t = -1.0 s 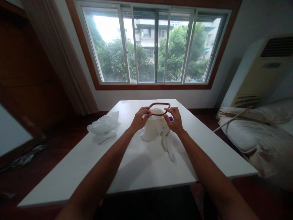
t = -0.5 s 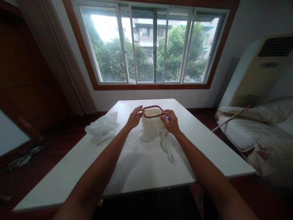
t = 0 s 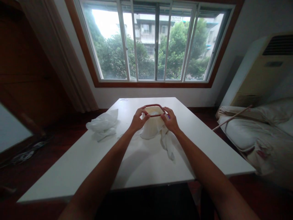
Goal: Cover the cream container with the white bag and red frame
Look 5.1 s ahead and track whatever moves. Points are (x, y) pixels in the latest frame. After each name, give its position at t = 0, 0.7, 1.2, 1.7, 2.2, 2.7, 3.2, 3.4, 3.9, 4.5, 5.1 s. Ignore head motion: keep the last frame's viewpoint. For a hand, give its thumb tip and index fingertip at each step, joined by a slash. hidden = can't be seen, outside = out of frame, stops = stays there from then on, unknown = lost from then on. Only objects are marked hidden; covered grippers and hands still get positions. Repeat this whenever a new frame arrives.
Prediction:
left hand: (149, 115)/(147, 114) (152, 119)/(147, 116) (150, 116)/(147, 113) (147, 113)/(149, 112) (147, 113)/(148, 112) (147, 113)/(148, 112) (150, 115)/(148, 113) (149, 116)/(148, 113) (147, 115)/(148, 113) (149, 121)/(148, 115) (151, 118)/(150, 121)
right hand: (162, 115)/(162, 109) (162, 116)/(163, 112) (164, 114)/(163, 111) (165, 114)/(161, 110) (164, 114)/(161, 110) (163, 113)/(160, 111) (162, 114)/(161, 112) (162, 115)/(161, 114) (162, 116)/(160, 116) (166, 113)/(161, 111) (163, 115)/(159, 110)

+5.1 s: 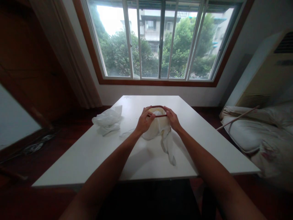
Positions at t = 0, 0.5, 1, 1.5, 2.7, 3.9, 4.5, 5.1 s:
left hand: (155, 114)/(154, 117) (155, 114)/(154, 117) (152, 113)/(152, 115) (146, 111)/(149, 113) (147, 110)/(148, 107) (148, 110)/(149, 107) (150, 112)/(151, 108) (150, 114)/(151, 111)
right hand: (167, 111)/(163, 107) (169, 110)/(164, 106) (170, 110)/(167, 102) (171, 108)/(171, 100) (160, 112)/(157, 108) (166, 109)/(161, 108) (168, 108)/(165, 107) (167, 111)/(164, 110)

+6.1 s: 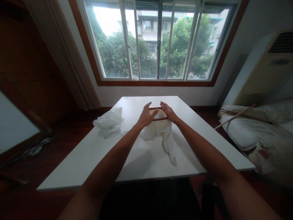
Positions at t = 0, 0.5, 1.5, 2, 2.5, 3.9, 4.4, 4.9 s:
red square frame: (158, 114) (156, 114) (157, 114) (157, 115) (157, 114) hidden (169, 105) (160, 110)
cream container: (158, 123) (156, 121) (157, 122) (158, 123) (158, 121) hidden (168, 112) (160, 119)
white plastic bag liner: (159, 132) (163, 137) (162, 138) (164, 139) (165, 138) (163, 125) (159, 121) (155, 126)
left hand: (156, 110)/(151, 104) (158, 128)/(147, 113) unknown
right hand: (161, 107)/(159, 102) (159, 127)/(156, 118) stops

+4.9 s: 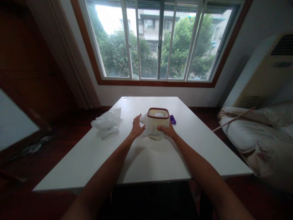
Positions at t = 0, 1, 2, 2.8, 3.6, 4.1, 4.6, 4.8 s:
red square frame: (158, 113) (154, 114) (154, 116) (156, 118) (169, 109) (180, 101) (194, 101) (193, 104)
cream container: (158, 123) (154, 124) (154, 126) (155, 127) (165, 120) (176, 111) (189, 108) (189, 111)
white plastic bag liner: (153, 130) (151, 137) (151, 138) (151, 142) (160, 133) (167, 118) (180, 116) (179, 118)
right hand: (158, 128)/(160, 116) (155, 128)/(154, 120) (163, 130)/(156, 120) (158, 131)/(157, 116) (167, 121)/(170, 111) (176, 109)/(186, 103) (187, 107)/(206, 103) (186, 109)/(205, 106)

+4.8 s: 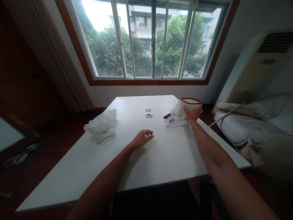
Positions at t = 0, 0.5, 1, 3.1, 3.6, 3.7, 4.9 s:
red square frame: (191, 101) (186, 102) (185, 103) (114, 102) stops
cream container: (187, 109) (183, 109) (182, 110) (117, 111) stops
white plastic bag liner: (178, 116) (175, 116) (174, 117) (126, 116) stops
purple cloth: (168, 116) (168, 116) (168, 116) (116, 126) (118, 127) stops
left hand: (153, 136)/(153, 134) (153, 137)/(153, 134) (153, 137)/(153, 134) (124, 103)/(116, 99) (146, 125)/(144, 130) (145, 126)/(144, 131) (145, 130)/(143, 134)
right hand: (184, 107)/(202, 104) (180, 109)/(197, 104) (179, 110)/(196, 106) (122, 135)/(117, 130) (161, 128)/(162, 128) stops

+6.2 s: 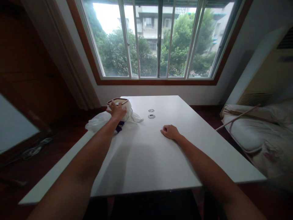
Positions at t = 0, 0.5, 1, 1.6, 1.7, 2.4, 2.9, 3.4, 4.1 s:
red square frame: (118, 102) (118, 102) (132, 102) (154, 114) (155, 115) (156, 120) (155, 121) (157, 120) (157, 118)
cream container: (120, 110) (122, 110) (133, 110) (152, 118) (154, 118) (152, 121) stops
white plastic bag liner: (130, 116) (131, 115) (137, 120) (147, 124) (149, 125) (149, 132) (150, 135) stops
left hand: (125, 106)/(121, 103) (123, 107)/(120, 104) (134, 110)/(133, 108) (150, 125)/(152, 125) (151, 127)/(153, 126) (153, 132)/(143, 112) (154, 135)/(144, 114) (154, 136)/(144, 114) (153, 132)/(146, 114)
right hand: (162, 130)/(164, 132) (162, 130)/(164, 132) (162, 131)/(164, 132) (164, 119)/(165, 117) (164, 120)/(164, 118) (164, 122)/(162, 122) (163, 122)/(162, 123) (164, 121)/(163, 123) (168, 118)/(165, 118)

